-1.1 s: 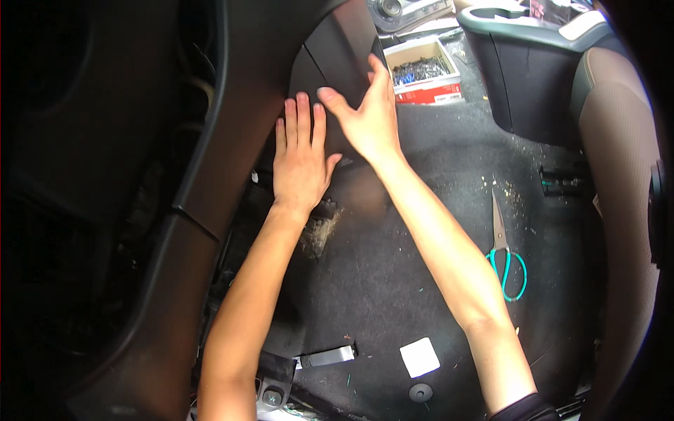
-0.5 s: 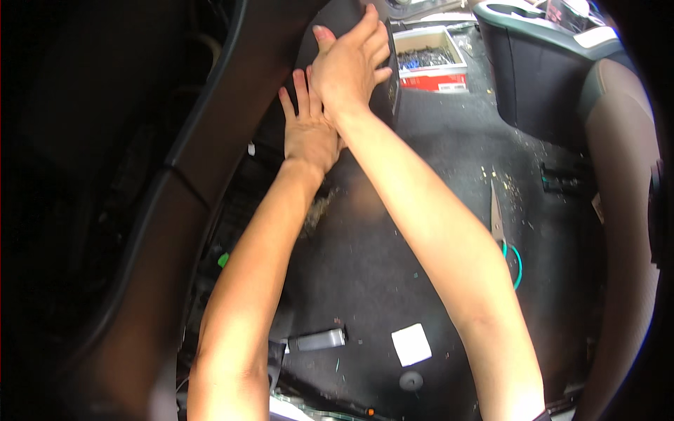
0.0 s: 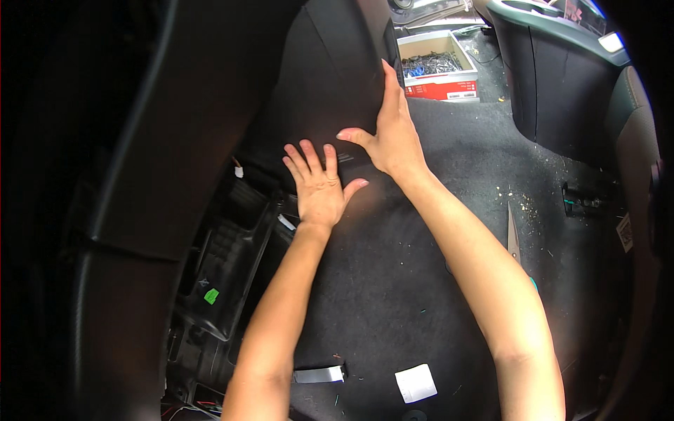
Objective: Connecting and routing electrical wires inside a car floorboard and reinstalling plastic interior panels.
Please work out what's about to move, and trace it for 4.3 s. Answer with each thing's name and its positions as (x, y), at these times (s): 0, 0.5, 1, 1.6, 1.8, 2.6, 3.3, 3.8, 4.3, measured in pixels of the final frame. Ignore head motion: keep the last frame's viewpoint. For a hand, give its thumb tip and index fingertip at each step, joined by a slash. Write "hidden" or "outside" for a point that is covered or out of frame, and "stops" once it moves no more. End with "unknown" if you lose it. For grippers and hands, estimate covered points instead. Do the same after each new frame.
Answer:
black plastic footrest panel with green sticker: (216, 322) (216, 322) (216, 322) (216, 322) (216, 322) (216, 322) (216, 322) (202, 315) (214, 302)
left hand: (364, 182)/(323, 139) (364, 201)/(338, 168) (354, 146)/(276, 150) (349, 169)/(286, 161) (391, 247)/(355, 220) outside outside outside outside
right hand: (343, 131)/(388, 61) (303, 115)/(296, 57) (357, 152)/(338, 112) (359, 197)/(354, 157) (358, 198)/(351, 158) (354, 191)/(354, 149) (248, 257)/(259, 254) (219, 264)/(218, 244) (231, 257)/(229, 245)

